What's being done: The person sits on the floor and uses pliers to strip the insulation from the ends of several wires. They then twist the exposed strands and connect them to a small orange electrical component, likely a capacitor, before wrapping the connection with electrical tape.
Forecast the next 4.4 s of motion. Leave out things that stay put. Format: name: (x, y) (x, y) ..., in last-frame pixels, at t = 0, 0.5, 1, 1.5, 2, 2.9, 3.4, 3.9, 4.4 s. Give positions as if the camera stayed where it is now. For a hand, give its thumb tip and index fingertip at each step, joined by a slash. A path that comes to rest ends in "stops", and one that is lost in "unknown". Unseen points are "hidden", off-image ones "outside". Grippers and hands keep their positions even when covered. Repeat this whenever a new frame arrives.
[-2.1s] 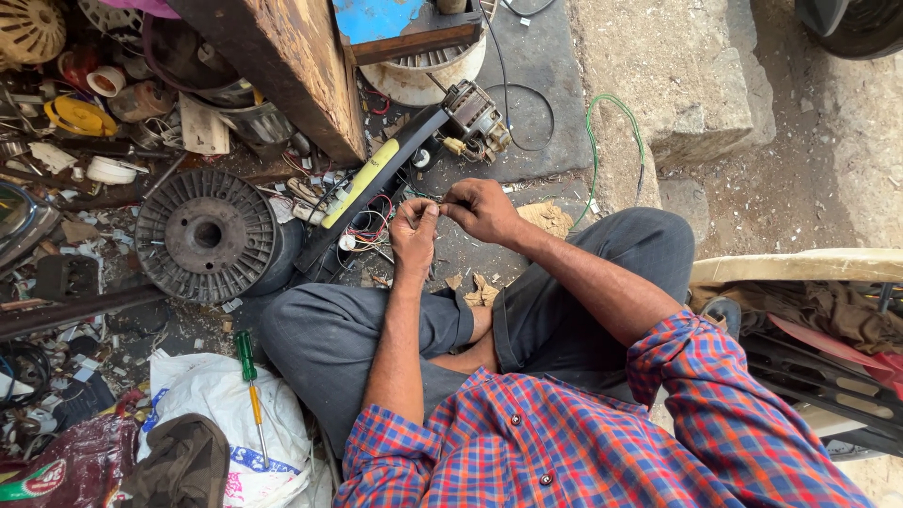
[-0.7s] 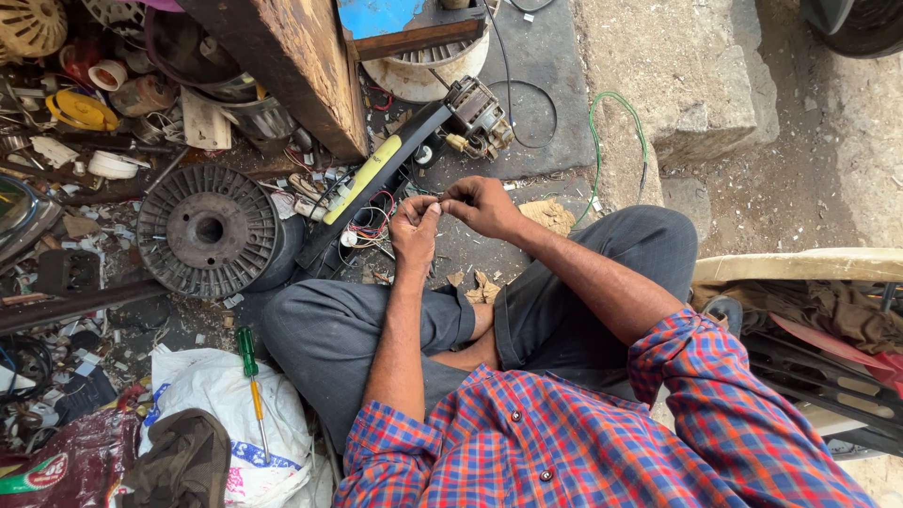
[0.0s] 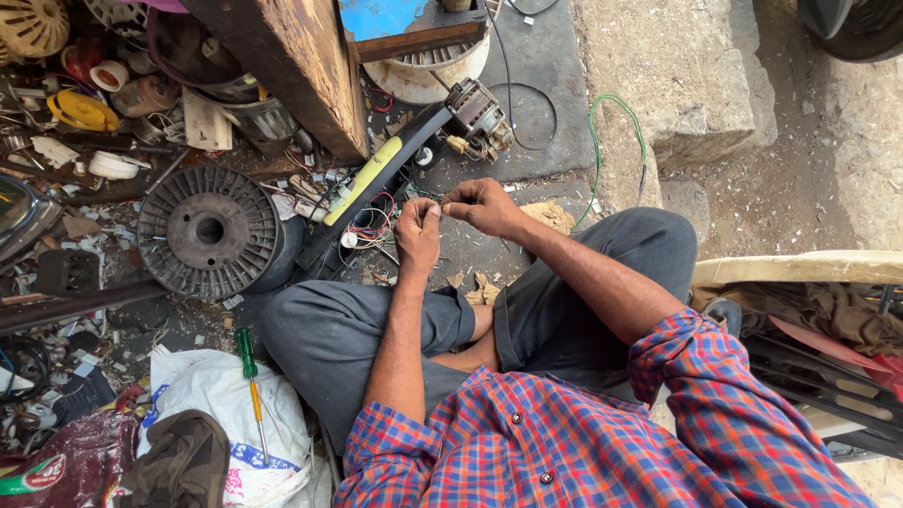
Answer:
grey-handled scissors: (391, 257) (391, 257) (391, 257) (391, 257) (391, 257) (430, 249) (423, 238) (418, 242) (412, 245)
thin electrical wires: (442, 205) (445, 201) (442, 201) (443, 203) (439, 205) (440, 206) (435, 211) (431, 209) (418, 204)
left hand: (437, 207)/(435, 208) (443, 207)/(440, 202) (442, 210)/(436, 203) (440, 209)/(439, 205) (437, 209)/(434, 207) (435, 206)/(435, 207) (429, 206)/(430, 205) (423, 207)/(424, 208) (401, 204)/(410, 203)

